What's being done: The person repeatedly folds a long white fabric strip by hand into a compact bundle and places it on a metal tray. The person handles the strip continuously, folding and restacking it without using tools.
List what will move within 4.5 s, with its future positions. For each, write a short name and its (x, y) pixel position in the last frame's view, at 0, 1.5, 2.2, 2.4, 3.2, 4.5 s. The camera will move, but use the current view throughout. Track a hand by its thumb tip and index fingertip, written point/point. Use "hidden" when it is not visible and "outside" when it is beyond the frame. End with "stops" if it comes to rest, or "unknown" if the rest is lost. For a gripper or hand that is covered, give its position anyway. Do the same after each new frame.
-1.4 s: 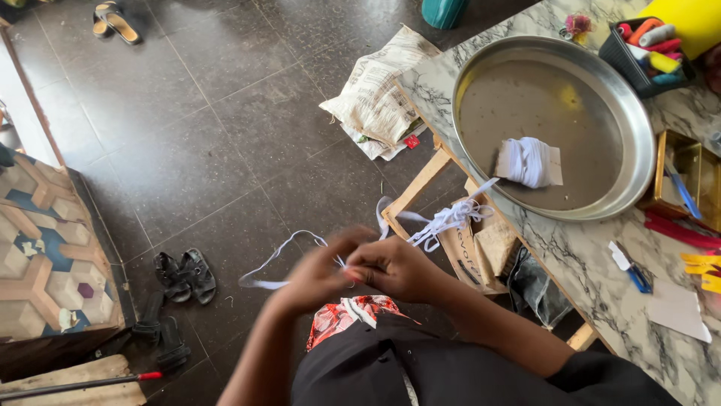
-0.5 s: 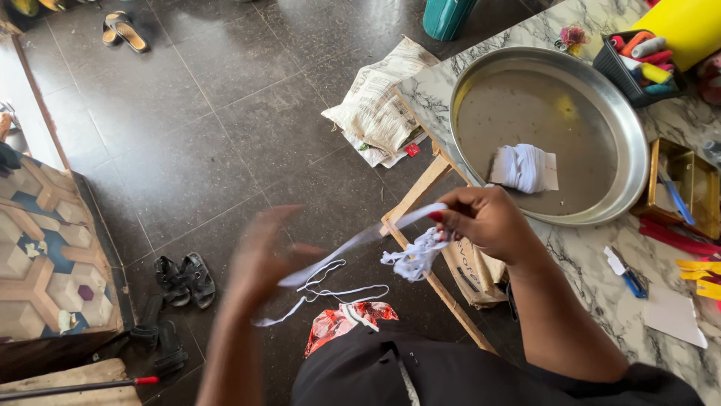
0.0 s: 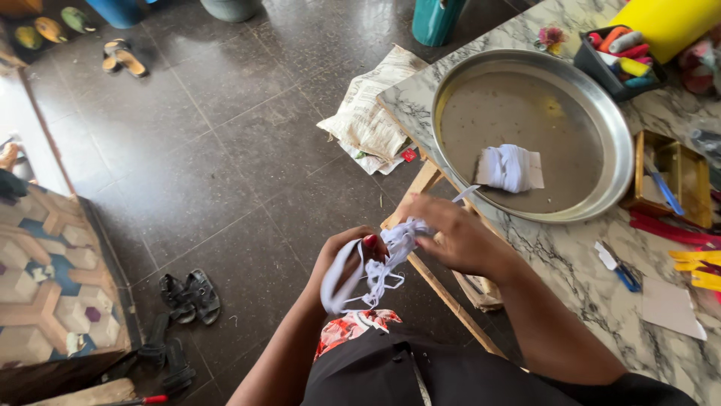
tangled white fabric strip: (389, 248) (414, 215) (416, 201) (419, 196) (443, 180) (434, 196)
left hand: (375, 240)/(382, 254) (395, 197)/(400, 204) (389, 188)/(395, 192) (398, 177)/(384, 175) (427, 170)/(437, 181) (400, 170)/(409, 173)
right hand: (415, 242)/(403, 219) (463, 208)/(449, 203) (452, 190)/(458, 177) (453, 190)/(459, 178) (471, 177)/(478, 165) (482, 189)/(480, 188)

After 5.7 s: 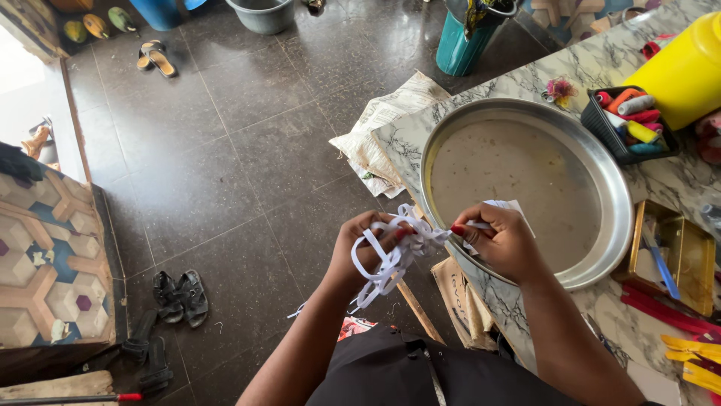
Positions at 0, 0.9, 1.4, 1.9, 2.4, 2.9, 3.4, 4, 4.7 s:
tangled white fabric strip: (401, 245) (418, 238) (426, 236) (454, 226) (466, 228) (442, 239) (430, 247) (420, 257) (425, 252)
left hand: (401, 235)/(401, 231) (391, 219)/(383, 232) (413, 240)/(391, 225) (327, 205)/(348, 217) (239, 206)/(276, 220) (435, 258)/(420, 232) (427, 258)/(432, 246) (419, 249)/(425, 248) (414, 249)/(424, 242)
right hand: (458, 232)/(458, 228) (471, 229)/(470, 228) (463, 238)/(462, 234) (523, 204)/(520, 203) (531, 211)/(529, 202) (478, 235)/(474, 234) (458, 246)/(455, 231) (465, 244)/(473, 232) (491, 205)/(485, 203)

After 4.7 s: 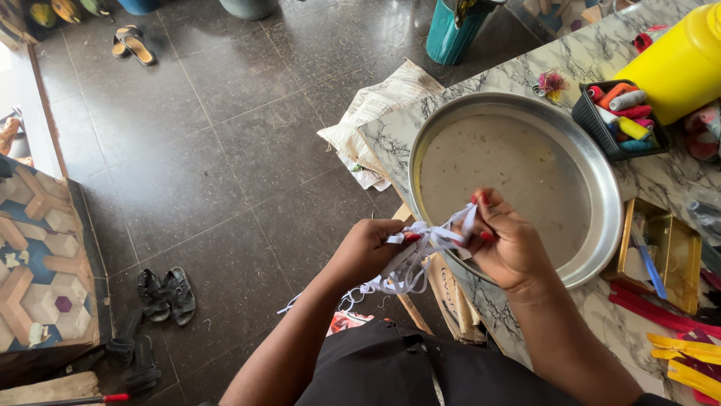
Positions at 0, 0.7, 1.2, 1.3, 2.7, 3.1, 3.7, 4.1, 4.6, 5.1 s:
tangled white fabric strip: (417, 250) (422, 249) (411, 253) (413, 252) (442, 252) (455, 261) (410, 243) (432, 249) (432, 246) (421, 208)
card wound with white strip: (501, 213) (501, 213) (501, 213) (501, 213) (501, 213) (501, 213) (501, 213) (493, 214) (484, 217) (490, 226)
left hand: (406, 246)/(416, 239) (405, 247)/(412, 247) (402, 246)/(407, 250) (404, 249)/(408, 252) (430, 234)/(438, 230) (445, 254)/(449, 246) (396, 213)/(407, 217) (422, 227)/(430, 230) (425, 225)/(430, 227) (411, 176)/(418, 179)
right hand: (485, 203)/(478, 201) (481, 200)/(475, 206) (469, 236)/(462, 215) (451, 248)/(444, 219) (506, 274)/(532, 232) (518, 239)/(533, 214) (512, 252)/(550, 203) (478, 255)/(515, 197) (474, 240)/(515, 194) (490, 251)/(491, 215)

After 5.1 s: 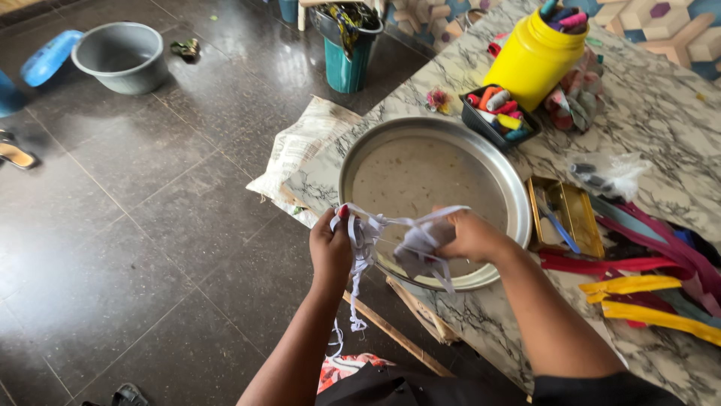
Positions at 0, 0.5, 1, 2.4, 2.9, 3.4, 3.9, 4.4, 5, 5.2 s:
tangled white fabric strip: (363, 240) (381, 257) (385, 274) (393, 279) (392, 277) (421, 280) (405, 275) (401, 265) (379, 253) (380, 253)
card wound with white strip: (426, 244) (445, 222) (482, 227) (452, 219) (452, 219) (452, 219) (452, 219) (444, 222) (469, 218) (530, 186)
left hand: (345, 214)/(353, 214) (364, 237)/(364, 227) (384, 245)/(389, 252) (384, 245)/(394, 256) (387, 243)/(396, 259) (426, 264)/(419, 283) (400, 248)/(409, 263) (397, 232)/(406, 250) (362, 221)/(372, 236) (365, 222)/(375, 241)
right hand: (436, 259)/(427, 226) (463, 227)/(457, 203) (493, 233)/(479, 188) (429, 261)/(421, 262) (471, 256)/(463, 248) (477, 229)/(486, 209) (447, 240)/(483, 191) (444, 240)/(462, 199) (469, 236)/(479, 213) (530, 203)/(540, 169)

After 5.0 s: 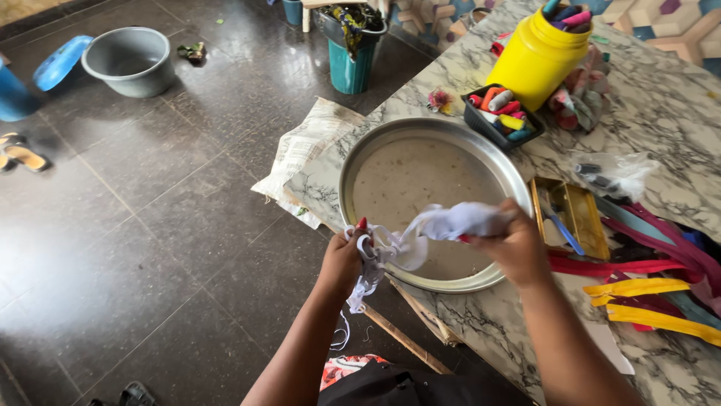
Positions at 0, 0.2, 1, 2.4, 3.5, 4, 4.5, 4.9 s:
tangled white fabric strip: (377, 257) (378, 257) (375, 283) (371, 252) (368, 277) (377, 271) (378, 265) (376, 263)
card wound with white strip: (464, 222) (523, 190) (453, 197) stops
left hand: (360, 224)/(370, 239) (363, 226)/(373, 245) (369, 248)/(378, 256) (176, 319)/(182, 315) (349, 242)/(360, 257) (380, 276)/(372, 247) (370, 255)/(367, 253) (347, 242)/(348, 244)
right hand: (467, 239)/(476, 216) (526, 206)/(536, 172) (461, 190)/(508, 172) (456, 183)/(444, 187) (395, 257)/(398, 255) (409, 237)/(406, 242) (396, 265)/(389, 229) (408, 255)/(401, 242)

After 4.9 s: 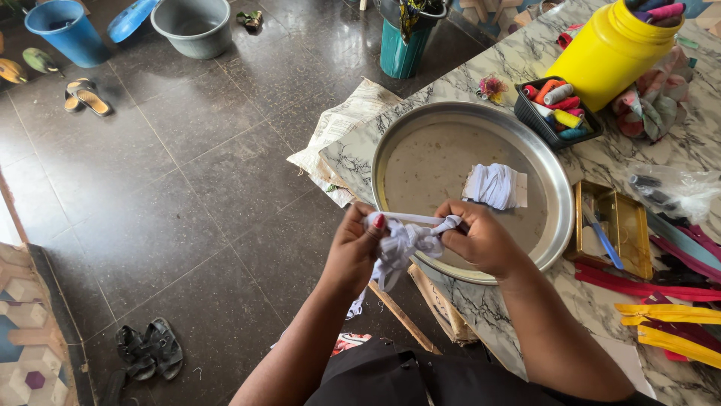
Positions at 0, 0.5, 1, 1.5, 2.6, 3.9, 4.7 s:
tangled white fabric strip: (403, 242) (396, 249) (388, 272) (391, 276) (414, 271) (421, 289) (398, 273)
left hand: (377, 217)/(377, 219) (384, 216)/(393, 221) (373, 267)/(375, 223) (405, 263)/(407, 258) (427, 245)/(429, 250) (438, 254)/(435, 249) (416, 235)/(423, 250)
right hand: (437, 239)/(432, 226) (419, 255)/(410, 238) (426, 259)/(416, 246) (440, 229)/(435, 221) (437, 223)/(441, 215) (441, 264)/(443, 234) (424, 250)/(441, 229)

